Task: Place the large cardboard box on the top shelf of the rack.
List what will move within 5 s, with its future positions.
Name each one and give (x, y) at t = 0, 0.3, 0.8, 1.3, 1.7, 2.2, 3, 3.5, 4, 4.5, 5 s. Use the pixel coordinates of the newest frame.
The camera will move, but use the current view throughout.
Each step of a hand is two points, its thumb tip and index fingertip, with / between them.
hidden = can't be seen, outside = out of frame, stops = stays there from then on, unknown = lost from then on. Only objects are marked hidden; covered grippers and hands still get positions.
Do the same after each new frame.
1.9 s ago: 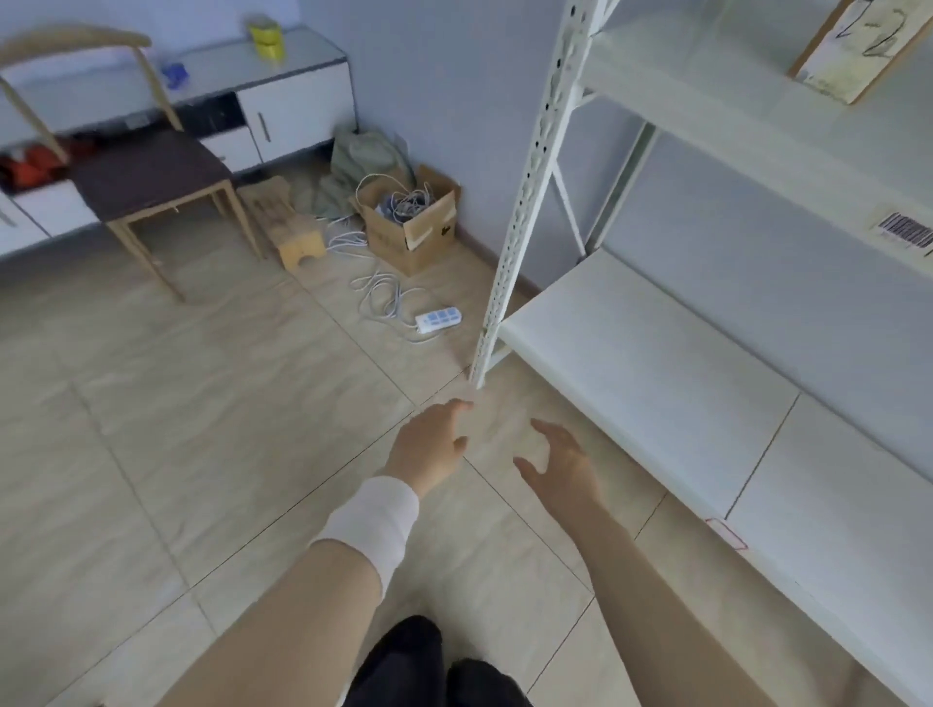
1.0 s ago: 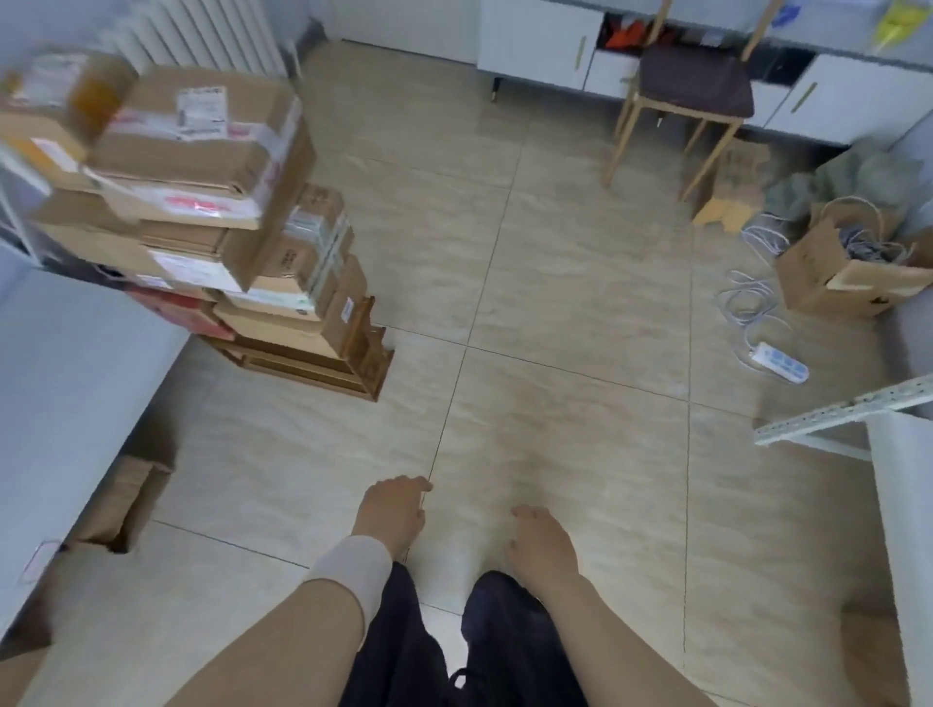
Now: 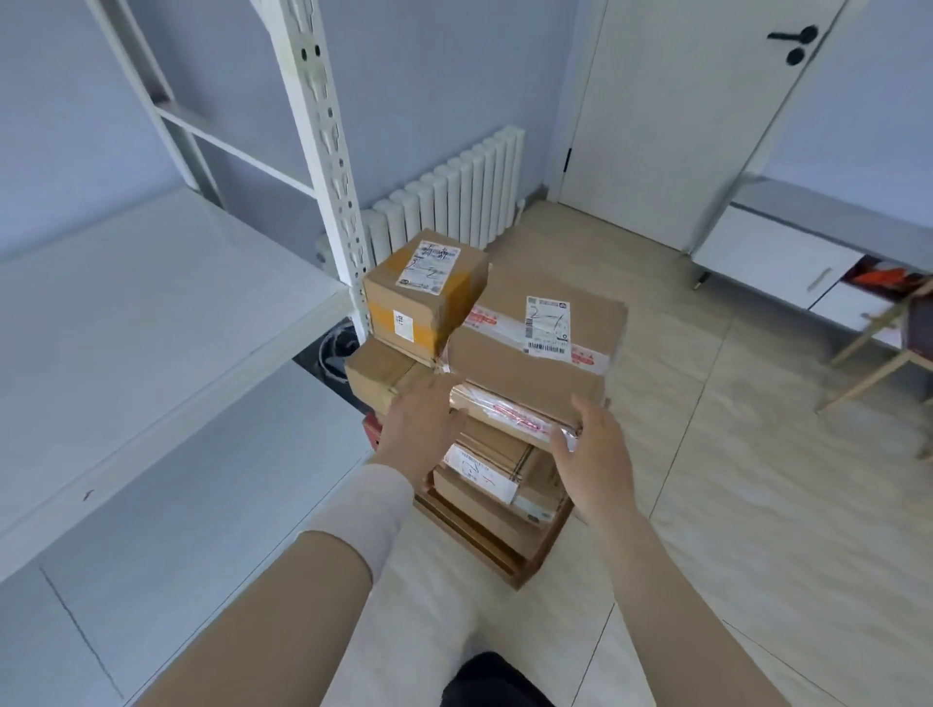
large flat cardboard box with red-and-white tape: (532, 354) (534, 348) (536, 355) (594, 376) (818, 533) outside outside hidden hidden hidden hidden
left hand: (466, 400)/(461, 365) (468, 345)/(446, 336) (465, 338)/(454, 341) (510, 354)/(508, 343) (703, 463)/(695, 439) outside outside outside unknown
right hand: (554, 419)/(574, 388) (577, 379)/(617, 370) (586, 395)/(604, 415) (641, 443)/(653, 456) (869, 687)/(881, 705) outside unknown

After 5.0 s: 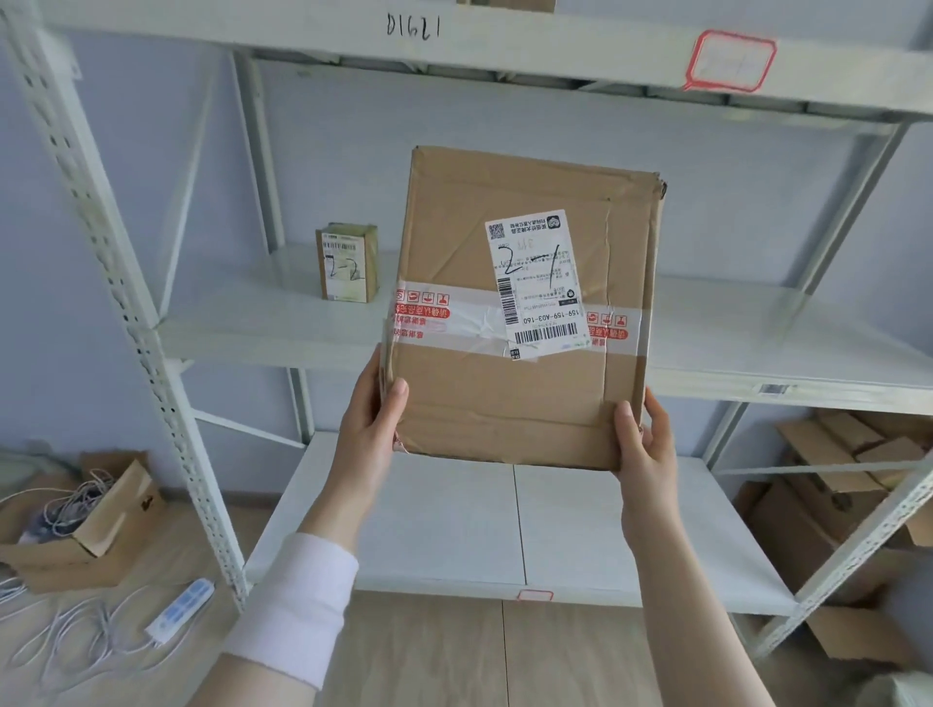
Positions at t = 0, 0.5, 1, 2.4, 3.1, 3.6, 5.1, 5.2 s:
large flat cardboard box with red-and-white tape: (522, 309) (581, 181) outside outside outside outside outside outside
left hand: (404, 379)/(390, 342) (426, 276)/(410, 230) (576, 42)/outside outside (643, 13)/(617, 10) (625, 28)/(597, 19) (733, 1)/outside (713, 42)/(683, 15)
right hand: (619, 404)/(633, 381) (688, 305)/(705, 275) (881, 88)/(912, 58) (799, 13)/(791, 19) (761, 39)/(776, 40) (741, 47)/(755, 52) (805, 29)/(785, 19) (758, 91)/(741, 70)

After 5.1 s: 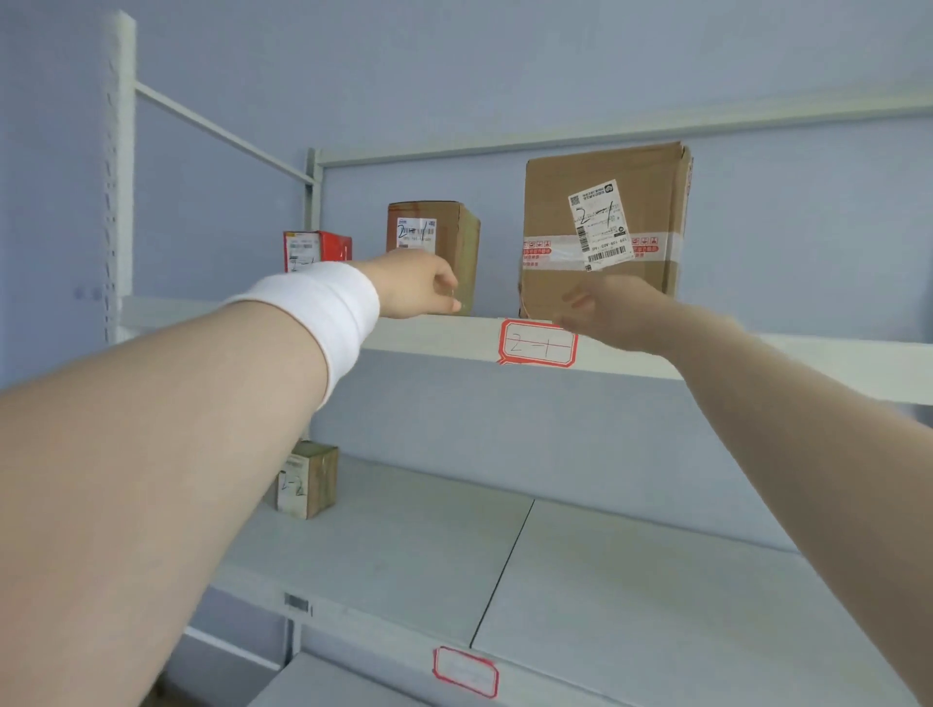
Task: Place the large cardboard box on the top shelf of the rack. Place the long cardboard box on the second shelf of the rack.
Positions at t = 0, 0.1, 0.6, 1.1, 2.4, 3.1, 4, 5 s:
left hand: (461, 302)/(456, 283) (429, 335)/(429, 312) outside/(214, 658) unknown
right hand: (553, 317)/(564, 304) (511, 368)/(521, 346) outside/(318, 680) outside unknown

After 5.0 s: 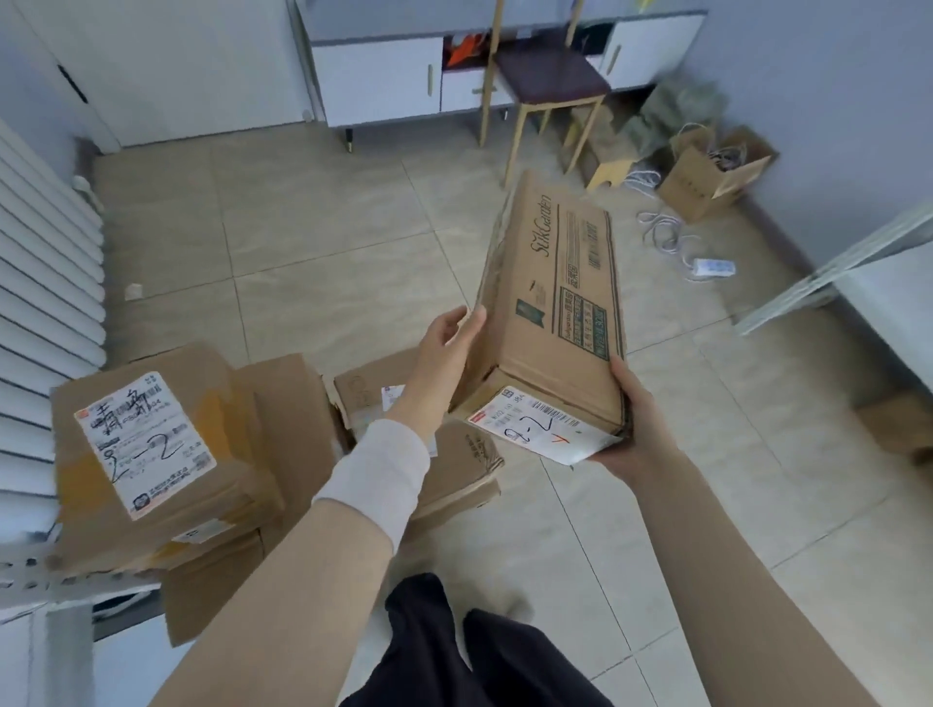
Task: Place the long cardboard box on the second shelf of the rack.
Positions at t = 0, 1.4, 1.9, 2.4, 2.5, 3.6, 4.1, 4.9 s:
long SukGarden cardboard box: (551, 313) outside outside outside outside outside outside outside
left hand: (484, 305)/(472, 308) outside outside outside outside outside outside outside
right hand: (606, 358)/(574, 353) outside outside outside outside outside outside outside

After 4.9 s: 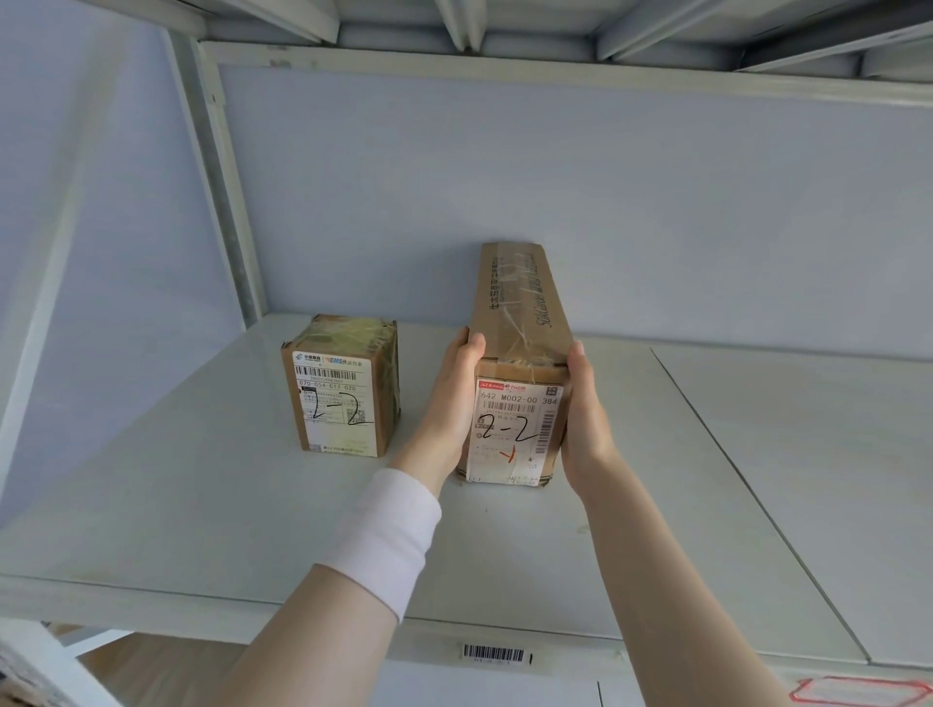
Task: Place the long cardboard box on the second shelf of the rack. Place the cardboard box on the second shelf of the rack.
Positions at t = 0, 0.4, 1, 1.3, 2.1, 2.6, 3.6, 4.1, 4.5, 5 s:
long SukGarden cardboard box: (516, 361) (516, 361) (517, 360) (518, 363) (525, 465) stops
left hand: (485, 329)/(494, 335) (486, 372)/(451, 344) (480, 424)/(467, 378) (482, 449)/(462, 401) outside unknown
right hand: (564, 342)/(534, 345) (559, 386)/(559, 362) (553, 422)/(554, 389) (559, 446)/(586, 406) outside unknown

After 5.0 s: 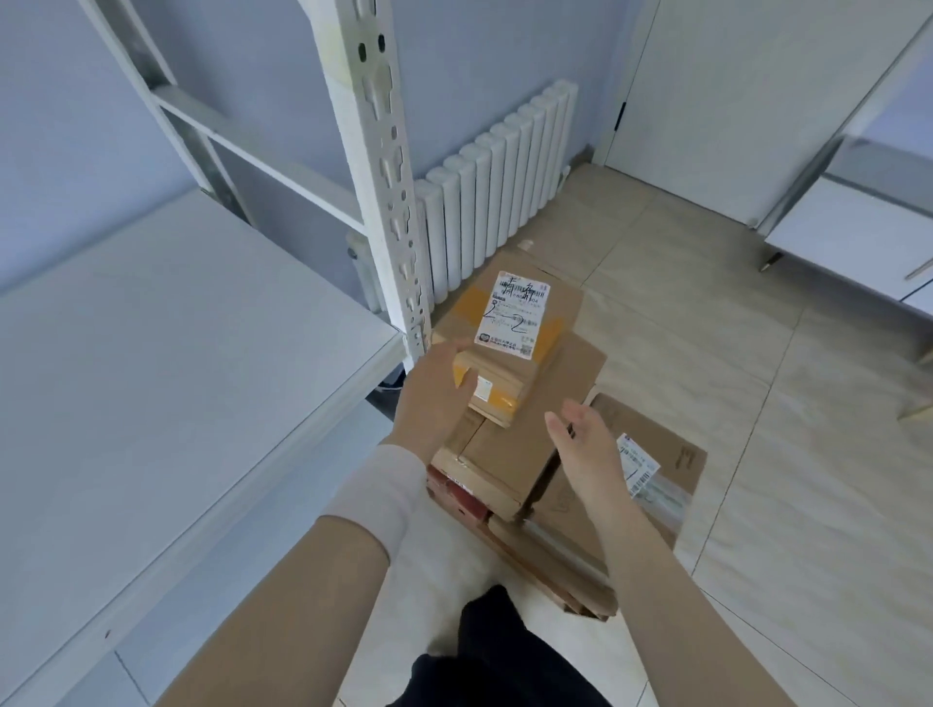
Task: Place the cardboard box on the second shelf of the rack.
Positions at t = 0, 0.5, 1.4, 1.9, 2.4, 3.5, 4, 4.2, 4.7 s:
cardboard box with yellow tape: (507, 332) (513, 342) (641, 382) outside outside hidden hidden hidden hidden
left hand: (473, 368)/(469, 340) (482, 302)/(466, 274) (608, 329)/(603, 308) outside/(932, 658) outside unknown
right hand: (548, 411)/(562, 394) (534, 344)/(564, 352) (651, 402)/(666, 391) outside outside unknown

